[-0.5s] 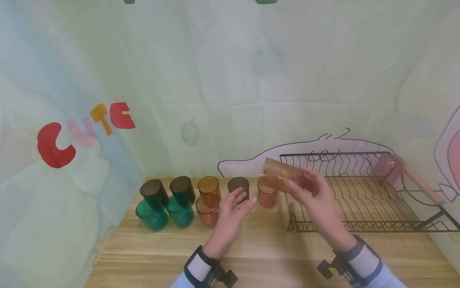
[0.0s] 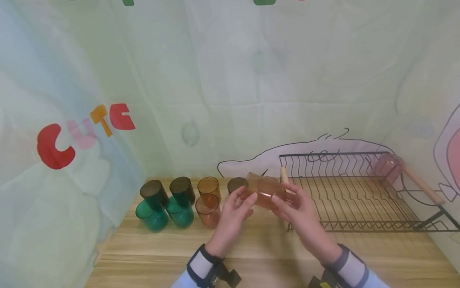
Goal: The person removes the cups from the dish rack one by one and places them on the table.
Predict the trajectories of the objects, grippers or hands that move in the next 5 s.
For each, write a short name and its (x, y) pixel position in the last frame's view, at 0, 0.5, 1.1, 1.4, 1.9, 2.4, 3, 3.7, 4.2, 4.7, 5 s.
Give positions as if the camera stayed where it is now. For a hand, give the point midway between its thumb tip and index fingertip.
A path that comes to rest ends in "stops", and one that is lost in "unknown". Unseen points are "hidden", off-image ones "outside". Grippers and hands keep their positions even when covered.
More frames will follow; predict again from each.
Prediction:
amber translucent cup: (264, 190) (258, 195) (240, 195) (238, 198) (239, 208) stops
pink translucent cup: (388, 168) (388, 168) (388, 168) (388, 168) (388, 168) (388, 168) (388, 168) (384, 167) (382, 166) stops
left hand: (241, 189) (242, 188) (233, 190) (231, 196) (232, 202) (231, 205) (229, 204) (252, 206) (258, 220) (257, 226) (258, 225)
right hand: (268, 190) (263, 199) (272, 198) (288, 185) (302, 182) (304, 184) (306, 183) (337, 157) (362, 160) (361, 161) (364, 165)

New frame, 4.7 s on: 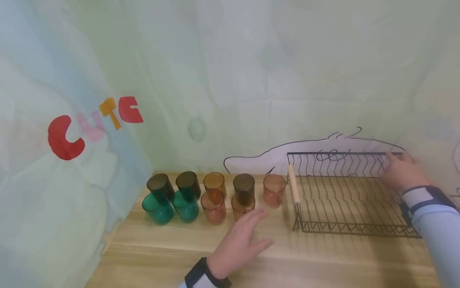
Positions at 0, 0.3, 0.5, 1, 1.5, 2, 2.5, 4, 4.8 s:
pink translucent cup: (390, 168) (392, 168) (392, 169) (393, 171) (357, 161) (308, 166) (283, 175) (265, 185) hidden
left hand: (262, 223) (263, 223) (262, 224) (261, 222) (258, 212) (249, 190) (249, 181) (257, 180) unknown
right hand: (373, 162) (376, 166) (375, 170) (370, 174) (347, 151) (310, 160) (288, 172) (296, 183) unknown

